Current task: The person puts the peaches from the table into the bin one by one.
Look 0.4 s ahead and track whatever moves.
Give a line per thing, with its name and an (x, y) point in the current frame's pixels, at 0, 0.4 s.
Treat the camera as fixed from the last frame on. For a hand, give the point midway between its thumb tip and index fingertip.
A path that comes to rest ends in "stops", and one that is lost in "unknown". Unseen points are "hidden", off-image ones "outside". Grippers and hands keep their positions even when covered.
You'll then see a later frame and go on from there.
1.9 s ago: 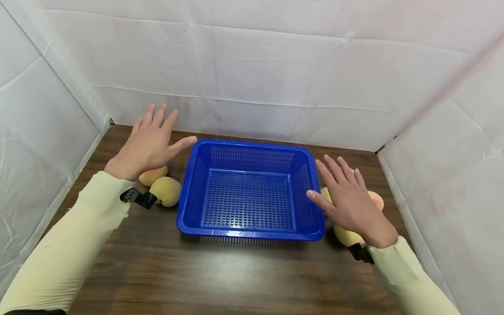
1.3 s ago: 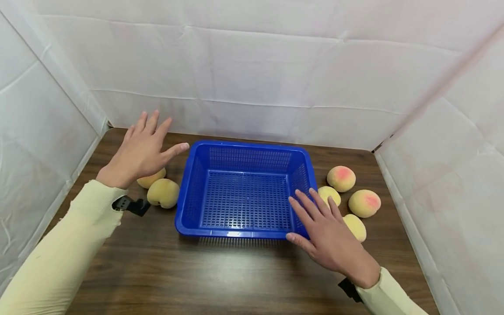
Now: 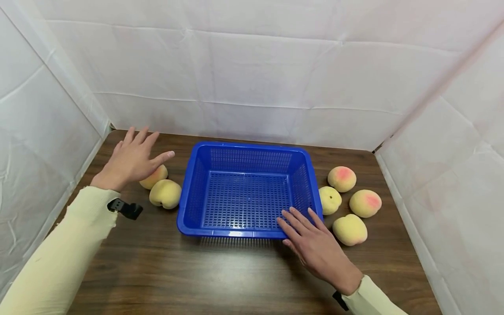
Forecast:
left hand: (172, 143) (163, 149)

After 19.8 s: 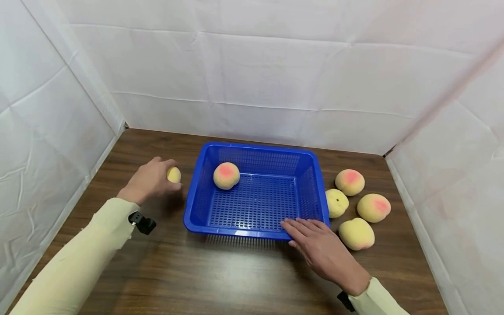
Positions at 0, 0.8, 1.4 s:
yellow peach: (166, 179) (167, 172) (173, 167)
left hand: (184, 175) (185, 168) (190, 164)

